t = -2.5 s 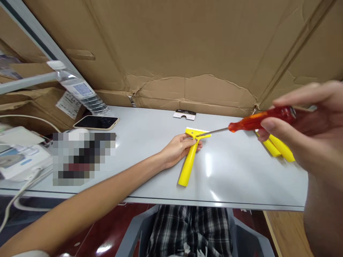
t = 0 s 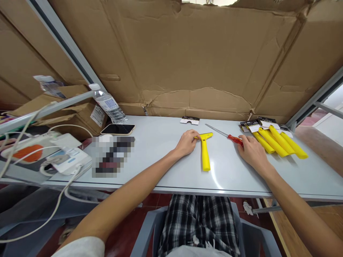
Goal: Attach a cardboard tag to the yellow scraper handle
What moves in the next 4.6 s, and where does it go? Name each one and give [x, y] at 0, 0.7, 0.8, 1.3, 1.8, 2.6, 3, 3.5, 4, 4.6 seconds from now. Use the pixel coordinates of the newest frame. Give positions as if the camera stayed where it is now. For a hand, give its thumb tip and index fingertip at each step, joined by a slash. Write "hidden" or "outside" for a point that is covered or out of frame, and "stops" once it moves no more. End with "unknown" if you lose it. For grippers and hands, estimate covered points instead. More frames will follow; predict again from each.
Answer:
left hand: [195, 139]/[201, 141] [197, 142]/[200, 143] [198, 143]/[201, 144] [190, 151]/[191, 144] [189, 156]/[189, 145] stops
right hand: [241, 143]/[240, 139] [222, 156]/[219, 146] [221, 156]/[219, 146] [220, 157]/[221, 145] stops

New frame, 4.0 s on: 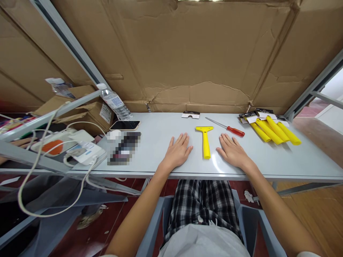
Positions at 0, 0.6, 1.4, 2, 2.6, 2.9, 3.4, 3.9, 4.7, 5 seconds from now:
black and white cardboard tag: [191, 115] [191, 115] [193, 115] [190, 111] [205, 129] [208, 142] [206, 144] [209, 143] [213, 163] [213, 161]
left hand: [191, 146]/[190, 137] [191, 146]/[191, 138] [187, 121]/[186, 115] [185, 117]/[183, 117] [202, 136]/[200, 142] [210, 149]/[206, 157] [210, 151]/[206, 158] [211, 154]/[209, 155] [201, 144]/[211, 142] [205, 145]/[213, 145]
right hand: [217, 148]/[219, 138] [217, 148]/[219, 138] [223, 147]/[220, 147] [222, 148]/[220, 148] [214, 148]/[215, 137] [214, 153]/[218, 140] [215, 151]/[224, 139] [213, 150]/[221, 138] [220, 165]/[219, 163] [220, 162]/[219, 160]

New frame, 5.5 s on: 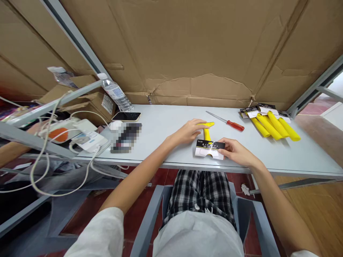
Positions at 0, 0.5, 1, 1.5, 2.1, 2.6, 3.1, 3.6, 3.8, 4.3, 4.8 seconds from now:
yellow scraper: [207, 136] [207, 136] [207, 137] [207, 137] [206, 136] [208, 136] [208, 137] [208, 137] [210, 144] [210, 149] [210, 146]
black and white cardboard tag: [210, 149] [208, 149] [209, 148] [214, 149] [209, 146] [209, 145] [213, 144] [212, 142] [212, 141] [213, 139] [213, 138]
left hand: [199, 132]/[209, 128] [198, 129]/[203, 124] [198, 128]/[200, 125] [198, 128]/[198, 126] [198, 129]/[197, 126] [204, 150]/[209, 145] [205, 154]/[212, 152] [205, 149]/[211, 148] [203, 147]/[210, 146] [206, 147]/[215, 144] [206, 140]/[210, 140]
right hand: [216, 151]/[216, 148] [215, 148]/[213, 144] [215, 147]/[216, 144] [220, 147]/[222, 144] [217, 143]/[219, 141] [217, 150]/[218, 149] [211, 154]/[214, 154] [211, 155]/[210, 147] [211, 156]/[210, 148] [211, 156]/[210, 150] [211, 157]/[210, 152]

